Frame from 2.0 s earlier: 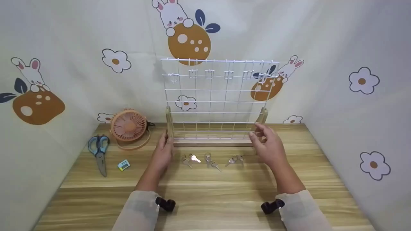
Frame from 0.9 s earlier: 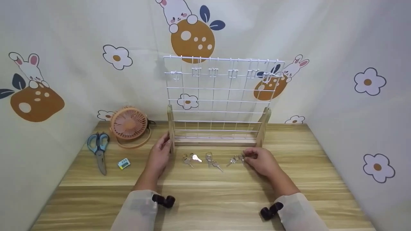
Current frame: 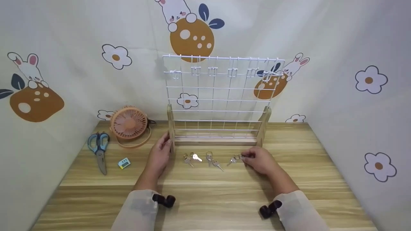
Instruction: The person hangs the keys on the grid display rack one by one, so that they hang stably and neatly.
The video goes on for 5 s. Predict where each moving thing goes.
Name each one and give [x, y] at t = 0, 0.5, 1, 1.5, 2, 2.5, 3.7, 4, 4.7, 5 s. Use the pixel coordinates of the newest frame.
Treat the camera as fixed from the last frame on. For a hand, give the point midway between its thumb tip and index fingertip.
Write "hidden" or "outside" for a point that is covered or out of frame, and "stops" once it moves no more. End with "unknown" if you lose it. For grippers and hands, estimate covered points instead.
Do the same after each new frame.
metal key with ring: [244, 159] [245, 152] [220, 141] [190, 108] [171, 84] [176, 80] stops
right hand: [240, 159] [243, 151] [219, 137] [191, 100] [169, 74] [182, 90] [234, 146] [233, 153] [233, 157] [233, 157]

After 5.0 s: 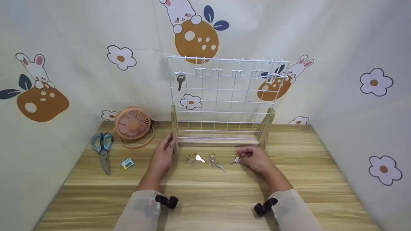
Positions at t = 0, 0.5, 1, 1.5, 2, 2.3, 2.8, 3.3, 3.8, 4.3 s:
metal key with ring: [236, 160] [235, 150] [219, 131] [205, 90] [199, 82] [197, 81] [196, 81] [196, 81] [199, 79] [199, 79]
right hand: [236, 159] [233, 149] [220, 126] [202, 81] [197, 71] [197, 71] [197, 72] [197, 74] [207, 102] [223, 139]

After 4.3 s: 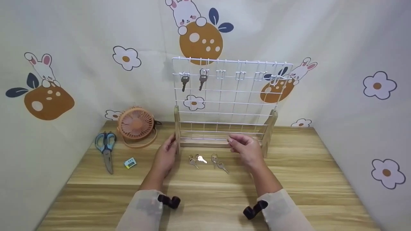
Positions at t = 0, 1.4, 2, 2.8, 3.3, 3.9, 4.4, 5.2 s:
metal key with ring: [222, 166] [221, 163] [226, 141] [219, 87] [218, 79] stops
right hand: [226, 140] [217, 161] [225, 139] [223, 81] [221, 72] [222, 86] [220, 125] [213, 150]

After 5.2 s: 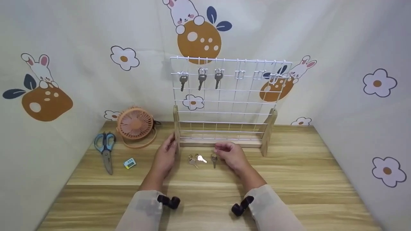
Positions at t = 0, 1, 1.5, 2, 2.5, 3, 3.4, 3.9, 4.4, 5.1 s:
metal key with ring: [214, 160] [215, 160] [217, 141] [235, 116] [243, 84] [240, 83] [239, 80] stops
right hand: [212, 150] [210, 158] [217, 137] [235, 111] [245, 77] [242, 76] [236, 94] [210, 127] [196, 147] [194, 158]

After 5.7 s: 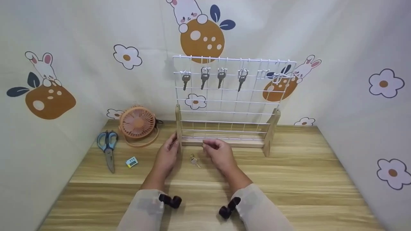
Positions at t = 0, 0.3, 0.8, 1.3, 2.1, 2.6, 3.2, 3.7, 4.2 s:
shiny silver key with ring: [205, 150] [213, 137] [241, 125] [256, 105] [261, 78] stops
right hand: [200, 146] [210, 134] [238, 120] [258, 99] [266, 72] [257, 86] [202, 137] [189, 148] [187, 158]

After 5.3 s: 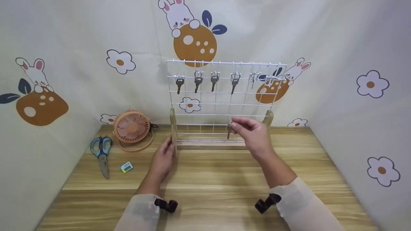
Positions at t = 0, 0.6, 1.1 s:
metal key with ring: [229, 130] [280, 94] [280, 90]
right hand: [230, 125] [285, 83] [281, 81]

